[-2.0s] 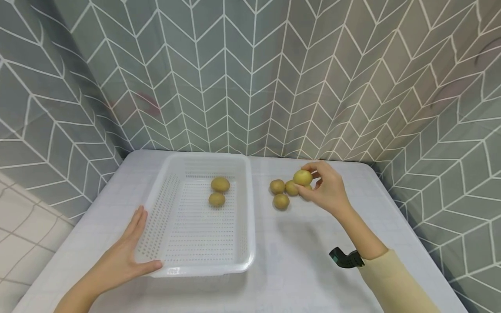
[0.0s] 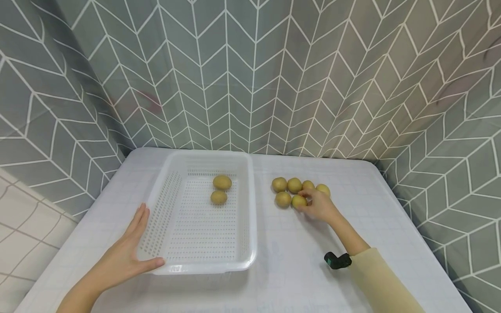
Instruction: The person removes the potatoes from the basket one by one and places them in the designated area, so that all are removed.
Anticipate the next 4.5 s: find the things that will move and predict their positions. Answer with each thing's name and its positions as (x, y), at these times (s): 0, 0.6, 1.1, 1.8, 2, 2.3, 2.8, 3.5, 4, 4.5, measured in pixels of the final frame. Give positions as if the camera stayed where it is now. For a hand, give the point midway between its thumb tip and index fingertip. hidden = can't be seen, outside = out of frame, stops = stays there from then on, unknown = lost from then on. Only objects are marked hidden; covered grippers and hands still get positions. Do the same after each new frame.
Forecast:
right hand: (299, 202) (302, 200) (294, 192) (274, 184) (267, 183) (258, 181) (243, 181) (215, 180) (195, 179) (182, 178)

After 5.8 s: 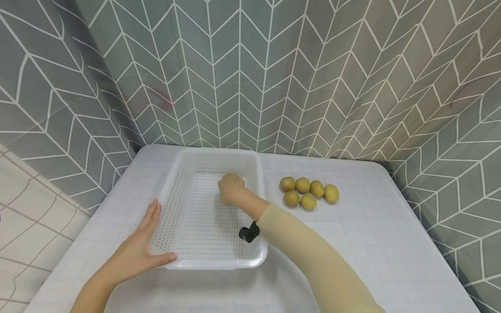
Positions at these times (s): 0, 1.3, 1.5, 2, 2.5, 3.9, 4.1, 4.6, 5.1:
small round brownish potato: hidden (199, 180) (198, 173) (204, 166) (213, 165) (251, 166) (257, 167) (269, 168) (282, 170)
right hand: (222, 193) (194, 183) (192, 177) (199, 169) (208, 169) (248, 169) (255, 169) (265, 171) (280, 172)

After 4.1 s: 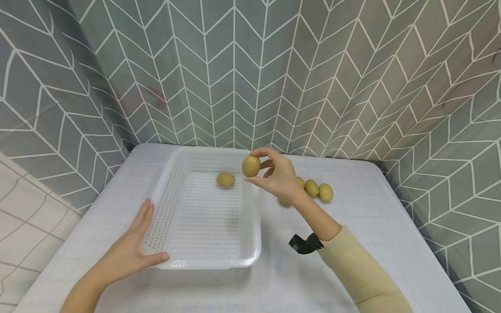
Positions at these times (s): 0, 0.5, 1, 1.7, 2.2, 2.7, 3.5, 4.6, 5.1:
small round brownish potato: (250, 166) (262, 168) (276, 169) (295, 173) (305, 177) (314, 182) (328, 189) (321, 203) (316, 205)
right hand: (248, 169) (259, 171) (274, 171) (293, 177) (304, 180) (312, 184) (326, 192) (321, 205) (316, 207)

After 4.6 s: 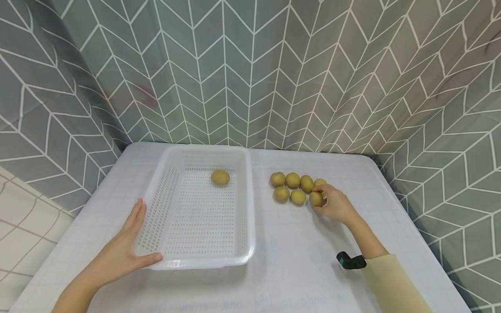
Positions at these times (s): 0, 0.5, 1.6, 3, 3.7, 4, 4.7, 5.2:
right hand: (316, 201) (311, 203) (304, 192) (269, 185) (247, 183) (238, 186) (219, 183) (200, 180)

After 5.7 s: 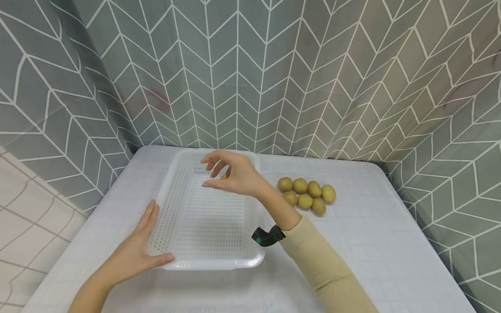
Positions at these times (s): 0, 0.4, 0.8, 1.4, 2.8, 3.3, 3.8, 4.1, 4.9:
larger oval potato: (229, 181) (229, 181) (229, 181) (229, 181) (225, 187) (224, 192) (212, 183) (205, 175) (199, 165)
right hand: (200, 176) (196, 170) (200, 164) (210, 170) (221, 188) (222, 194) (208, 185) (200, 177) (193, 168)

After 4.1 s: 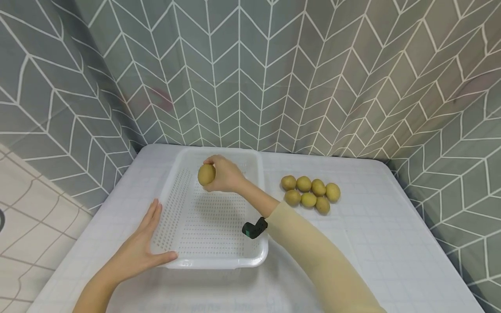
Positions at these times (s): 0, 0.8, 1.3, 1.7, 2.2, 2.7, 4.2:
larger oval potato: (206, 175) (200, 165) (203, 163) (212, 161) (230, 157) (252, 156) (312, 166)
right hand: (202, 176) (195, 167) (197, 165) (206, 163) (225, 158) (247, 157) (309, 168)

